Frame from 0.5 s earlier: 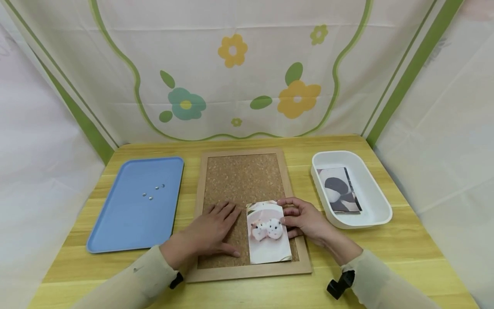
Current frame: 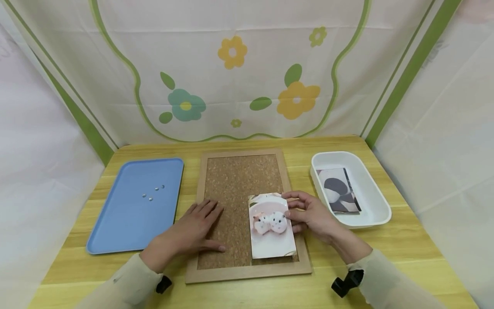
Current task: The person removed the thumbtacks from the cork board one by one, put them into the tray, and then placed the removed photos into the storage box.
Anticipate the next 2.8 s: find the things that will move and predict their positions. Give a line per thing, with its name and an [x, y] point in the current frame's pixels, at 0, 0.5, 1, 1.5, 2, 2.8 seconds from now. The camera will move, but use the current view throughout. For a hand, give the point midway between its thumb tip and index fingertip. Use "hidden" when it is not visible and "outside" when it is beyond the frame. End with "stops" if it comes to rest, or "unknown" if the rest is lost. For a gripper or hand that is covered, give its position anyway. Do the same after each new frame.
pink photo of two plush toys: [272, 226] [295, 203] [336, 184] [352, 176] [352, 179] [342, 184]
right hand: [284, 207] [308, 185] [348, 167] [365, 160] [362, 164] [351, 167]

